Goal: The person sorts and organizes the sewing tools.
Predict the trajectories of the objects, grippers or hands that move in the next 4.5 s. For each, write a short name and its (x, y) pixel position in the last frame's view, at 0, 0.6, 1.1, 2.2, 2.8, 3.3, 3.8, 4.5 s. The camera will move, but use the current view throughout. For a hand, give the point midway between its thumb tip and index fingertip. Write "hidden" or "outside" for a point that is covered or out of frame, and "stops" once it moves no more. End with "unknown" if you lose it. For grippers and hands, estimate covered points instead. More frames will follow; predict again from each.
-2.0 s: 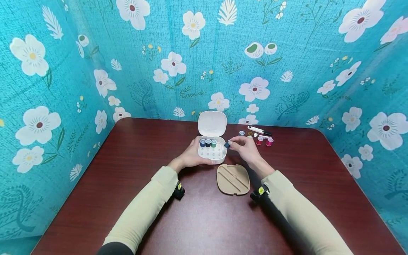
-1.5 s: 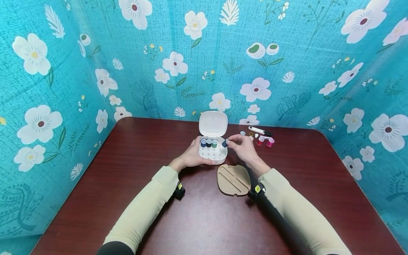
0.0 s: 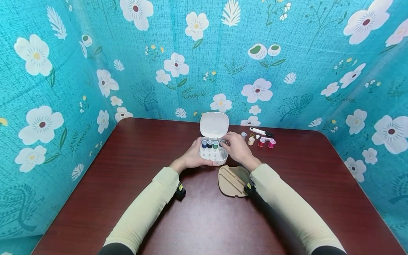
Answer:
right hand: (224, 142) (224, 144) (224, 145) (228, 148) (232, 149) (237, 151) (249, 150) (263, 149)

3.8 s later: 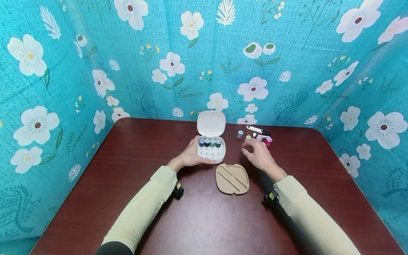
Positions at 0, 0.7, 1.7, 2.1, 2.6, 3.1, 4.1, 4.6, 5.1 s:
pink thread spool: (268, 142) (268, 142) (268, 142) (269, 140) (268, 142) (262, 145) (250, 147) (245, 146) (235, 143)
right hand: (246, 149) (259, 147) (275, 139) (272, 137) (272, 139) (269, 142) (256, 143) (250, 141) (240, 139)

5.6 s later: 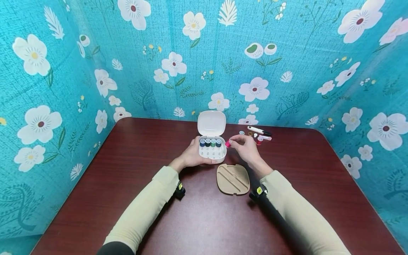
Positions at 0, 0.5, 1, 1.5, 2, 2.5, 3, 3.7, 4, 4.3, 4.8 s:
pink thread spool: (228, 144) (219, 143) (212, 145) (207, 146) (205, 147) stops
right hand: (233, 140) (224, 140) (216, 142) (211, 144) (208, 145) (206, 146) (205, 146) (206, 146) (210, 146) (212, 146) (217, 147)

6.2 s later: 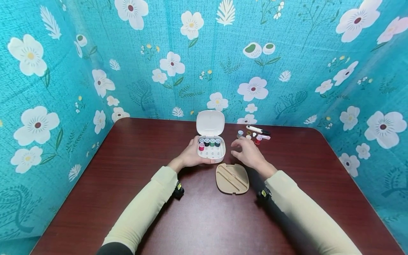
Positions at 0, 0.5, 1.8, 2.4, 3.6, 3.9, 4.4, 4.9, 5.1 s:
red thread spool: (258, 140) (258, 140) (258, 140) (255, 143) (237, 146) (232, 147) (227, 144) (217, 144) (214, 144)
right hand: (235, 150) (250, 152) (262, 137) (259, 139) (243, 142) (238, 144) (232, 141) (221, 141) (218, 141)

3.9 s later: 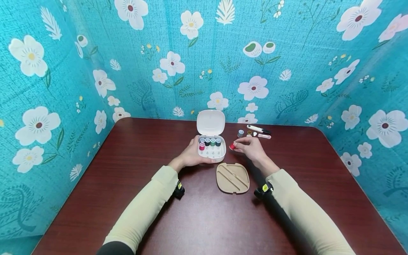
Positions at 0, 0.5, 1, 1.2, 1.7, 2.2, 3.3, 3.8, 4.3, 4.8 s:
red thread spool: (233, 147) (227, 144) (217, 144) (214, 144) (210, 144) (207, 146) stops
right hand: (238, 143) (232, 141) (221, 140) (218, 140) (214, 141) (211, 143) (210, 144) (210, 145) (215, 145) (222, 145)

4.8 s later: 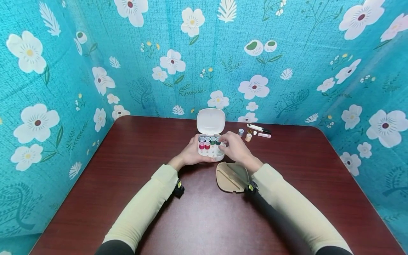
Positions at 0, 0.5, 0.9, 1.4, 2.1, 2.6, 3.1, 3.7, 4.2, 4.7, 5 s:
pale yellow thread spool: (248, 137) (248, 137) (248, 137) (248, 137) (248, 137) (248, 137) (243, 139) (239, 142) (230, 141) (224, 140) (220, 140)
right hand: (223, 144) (229, 147) (237, 146) (250, 141) (255, 135) (253, 134) (247, 137) (244, 139) (236, 138) (229, 138) (225, 137)

